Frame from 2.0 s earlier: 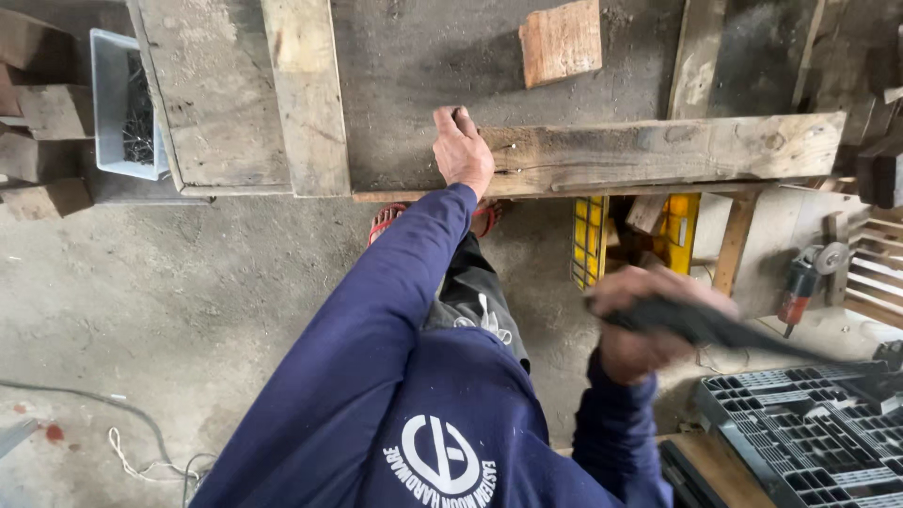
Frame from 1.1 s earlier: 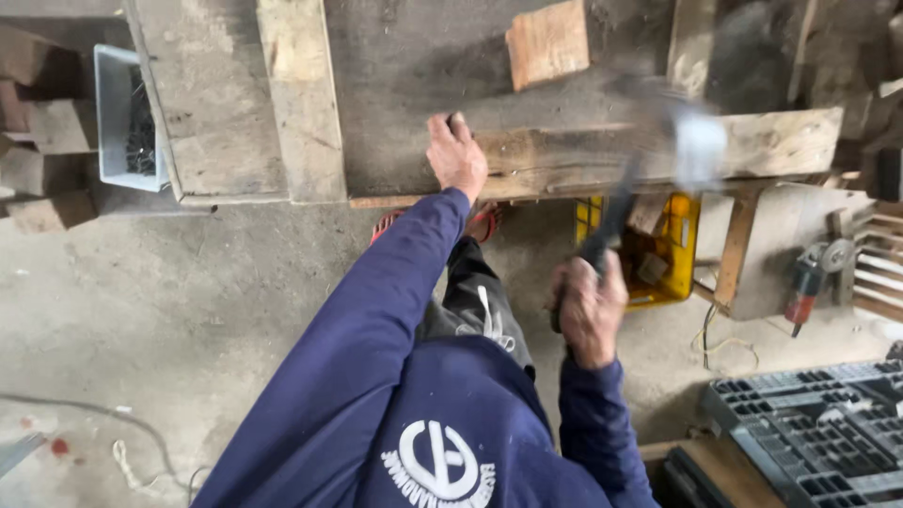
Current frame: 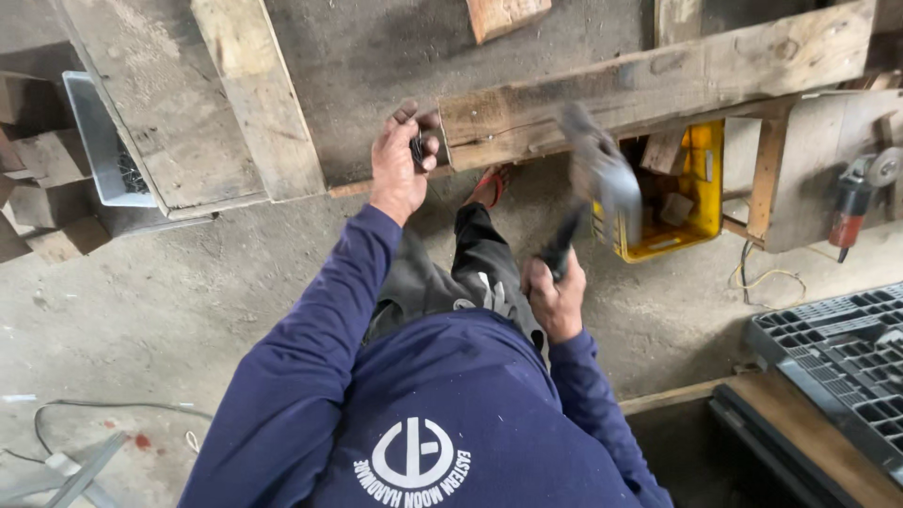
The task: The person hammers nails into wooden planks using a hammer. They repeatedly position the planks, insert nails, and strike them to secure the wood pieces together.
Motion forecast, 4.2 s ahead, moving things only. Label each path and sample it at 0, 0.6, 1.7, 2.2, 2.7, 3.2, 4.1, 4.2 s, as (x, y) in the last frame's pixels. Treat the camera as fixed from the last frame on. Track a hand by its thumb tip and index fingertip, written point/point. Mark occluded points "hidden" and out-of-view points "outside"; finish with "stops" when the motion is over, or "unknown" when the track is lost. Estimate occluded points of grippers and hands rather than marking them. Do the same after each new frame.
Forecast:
claw hammer with black grip: (583, 207) (549, 180) (653, 235) (701, 292) (761, 336) (700, 230) (625, 176) (641, 196)
long weathered wooden plank: (649, 85) (649, 85) (692, 84) (704, 64) stops
bunch of nails: (420, 148) (498, 148) hidden hidden hidden hidden hidden hidden
left hand: (412, 125)/(413, 109) (505, 105)/(503, 122) (571, 106)/(581, 86) (530, 16)/(519, 11) (515, 2)/(505, 1) (501, 17)/(497, 19) (471, 13)/(469, 19) (471, 11)/(471, 15)
right hand: (537, 258)/(539, 260) (535, 237)/(531, 247) (614, 296)/(594, 281) (679, 328)/(673, 289) (723, 374)/(721, 307) (612, 265)/(606, 262) (592, 250)/(595, 249) (603, 252)/(607, 246)

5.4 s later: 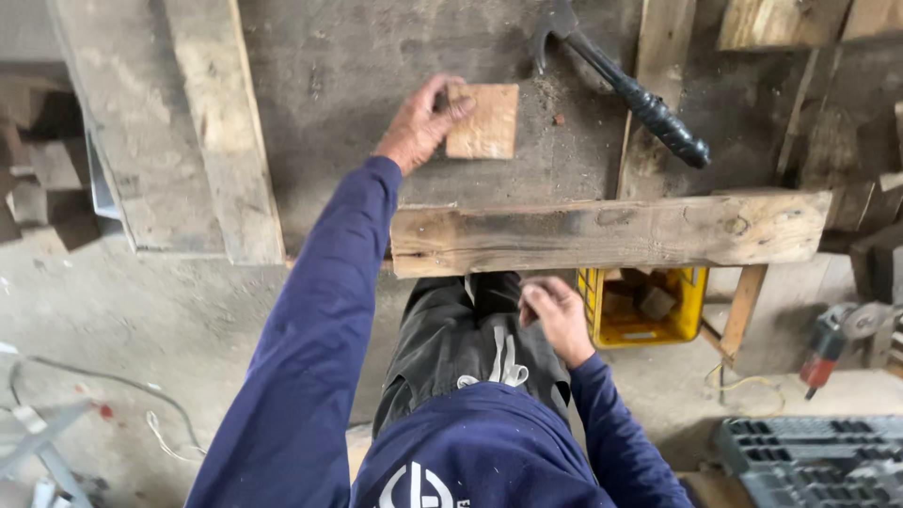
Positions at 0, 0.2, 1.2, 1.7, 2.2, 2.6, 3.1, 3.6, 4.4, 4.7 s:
long weathered wooden plank: (610, 233) (607, 226) (580, 223) (575, 217) (570, 219) (569, 215) (577, 226) (559, 215) (568, 224) (578, 210)
orange-toned square wood block: (481, 121) (541, 162) (580, 176) (588, 178) (571, 203) (586, 269) (594, 278) (581, 267) hidden hidden
left hand: (475, 108)/(468, 89) (541, 142)/(530, 122) (533, 209)/(532, 184) (510, 268)/(517, 289) (498, 258)/(497, 289) (493, 256)/(494, 284) (594, 224)/(569, 198) (627, 222)/(592, 201) (616, 223)/(569, 204) (628, 203)/(596, 178)
right hand: (529, 289)/(524, 285) (546, 260)/(548, 248) (546, 263)/(567, 237) (570, 222)/(608, 173) (560, 233)/(587, 172) (584, 261)/(599, 231) (583, 270)/(599, 234) (574, 264)/(582, 237) (574, 245)/(562, 226) (580, 242)/(584, 217)

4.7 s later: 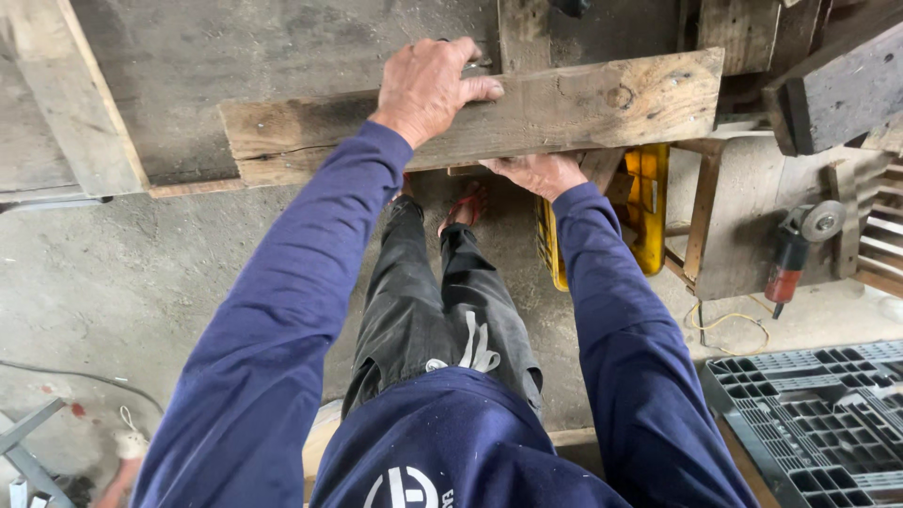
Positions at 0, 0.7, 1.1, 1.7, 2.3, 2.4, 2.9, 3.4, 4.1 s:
claw hammer with black grip: (570, 6) outside (524, 0) (553, 226) (531, 214) (529, 219) (560, 238) (542, 252) outside
long weathered wooden plank: (477, 117) (494, 130) stops
bunch of nails: (477, 62) (436, 163) (437, 195) (475, 177) (486, 111) (483, 112) hidden hidden hidden
left hand: (501, 80)/(471, 62) (413, 126)/(428, 117) (428, 164)/(430, 163) (493, 125)/(494, 140) (522, 113)/(519, 108) (518, 116)/(516, 111) (532, 147)/(538, 136) (536, 152)/(545, 145) (501, 98)/(505, 83)
right hand: (497, 164)/(497, 134) (538, 3)/outside (550, 53)/(569, 40) (495, 278)/(506, 283) (481, 270)/(495, 272) (482, 272)/(497, 269) (512, 279)/(510, 285) (514, 296)/(512, 297) (596, 458)/(610, 389)

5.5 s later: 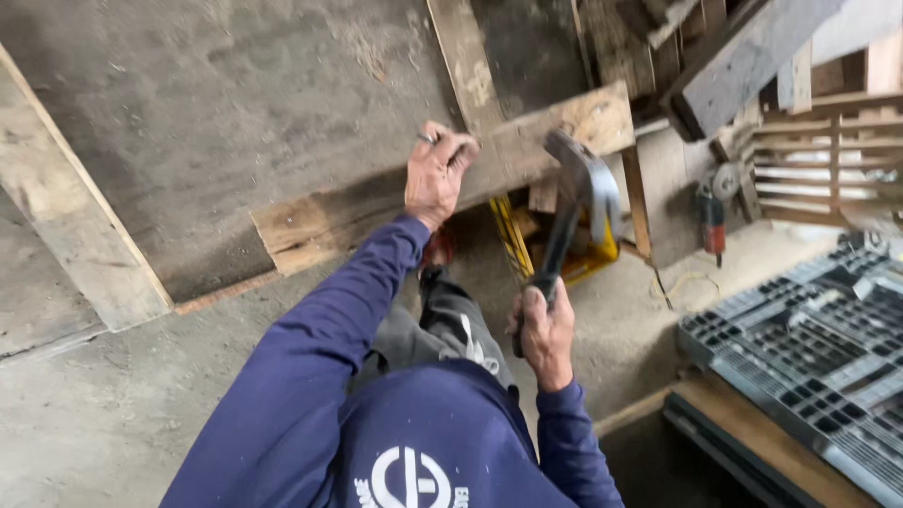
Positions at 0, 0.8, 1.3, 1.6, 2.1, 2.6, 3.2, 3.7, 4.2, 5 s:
claw hammer with black grip: (562, 233) (511, 228) (521, 226) (673, 348) (601, 247) (591, 239) (482, 220) (499, 266) (580, 340) (598, 338)
long weathered wooden plank: (449, 176) (449, 176) (449, 176) (449, 176) (449, 176) (449, 176) (449, 176) (461, 151) (503, 237) (592, 201)
orange-toned square wood block: hidden hidden hidden hidden hidden hidden hidden (451, 206) (481, 205) (566, 188)
left hand: (475, 142)/(470, 136) (458, 156)/(460, 145) (460, 159)/(465, 147) (424, 129)/(423, 116) (410, 126)/(410, 123) (408, 126)/(409, 123) (413, 112)/(408, 113) (450, 155)/(418, 150) (471, 273)/(446, 260) (586, 223)/(567, 224)
right hand: (531, 281)/(529, 285) (501, 270)/(500, 278) (516, 272)/(515, 280) (583, 328)/(561, 297) (540, 277)/(528, 274) (512, 271)/(510, 279) (472, 277)/(471, 286) (488, 310)/(487, 319) (552, 358)/(534, 362) (583, 355)/(567, 365)

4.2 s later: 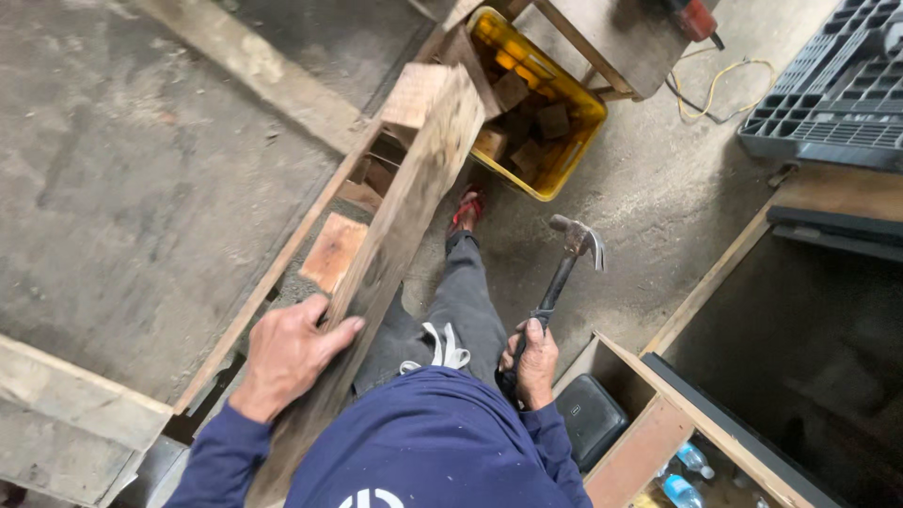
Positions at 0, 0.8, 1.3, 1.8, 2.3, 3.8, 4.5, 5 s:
claw hammer with black grip: (556, 289) (590, 266) (572, 218) (347, 129) (312, 68) hidden (285, 86) (285, 86)
long weathered wooden plank: (378, 268) (519, 116) (547, 105) stops
orange-toned square wood block: (334, 253) (472, 130) (516, 107) stops
reddish square wood block: hidden hidden hidden hidden outside (13, 80) (196, 253) (191, 295)
brown square wood block: hidden hidden hidden hidden outside (158, 96) (263, 236) (224, 266)
left hand: (358, 328)/(330, 326) (527, 141)/(510, 151) (513, 205)/(520, 222) (360, 170)/(370, 161) (300, 109)/(309, 134) (74, 116)/(13, 29) (222, 275)/(169, 232) (231, 308)/(166, 276)
right hand: (533, 321)/(520, 330) (585, 286)/(573, 303) (563, 255)/(567, 265) (384, 192)/(381, 167) (347, 119)/(354, 78) (205, 142)/(153, 42) (312, 239)/(245, 203) (274, 265)/(203, 236)

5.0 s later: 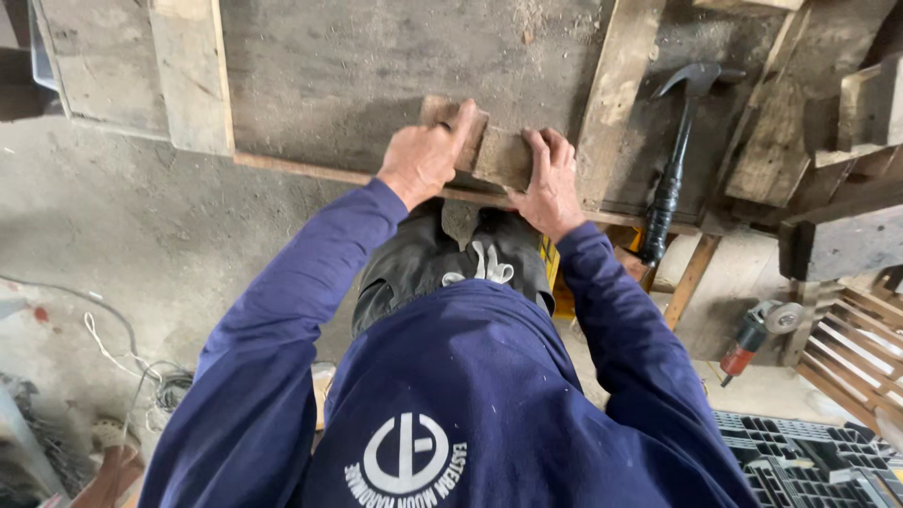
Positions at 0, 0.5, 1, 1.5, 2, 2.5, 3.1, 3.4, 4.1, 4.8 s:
claw hammer with black grip: (679, 152) (679, 152) (679, 152) (679, 152) (679, 152) (679, 152) (679, 152) (679, 152) (671, 158) (606, 130)
reddish square wood block: (451, 131) (446, 133) (491, 156) (546, 169) stops
brown square wood block: (505, 158) (500, 158) (597, 187) (605, 239) (405, 177) (388, 151) stops
tan square wood block: hidden hidden hidden hidden hidden hidden outside outside (791, 201) (744, 231)
left hand: (447, 168)/(465, 104) (436, 162)/(458, 104) (481, 176)/(502, 122) (532, 182)/(564, 136) (397, 214)/(375, 129) (363, 179)/(372, 108) outside (620, 1)/(602, 2) (691, 126)/(659, 135) (660, 136)/(625, 141)
right hand: (509, 192)/(529, 132) (503, 191)/(524, 135) (572, 217)/(637, 178) (583, 260)/(649, 229) (423, 207)/(423, 147) (407, 194)/(411, 122) outside outside (800, 245)/(779, 213) (705, 265)/(774, 211)

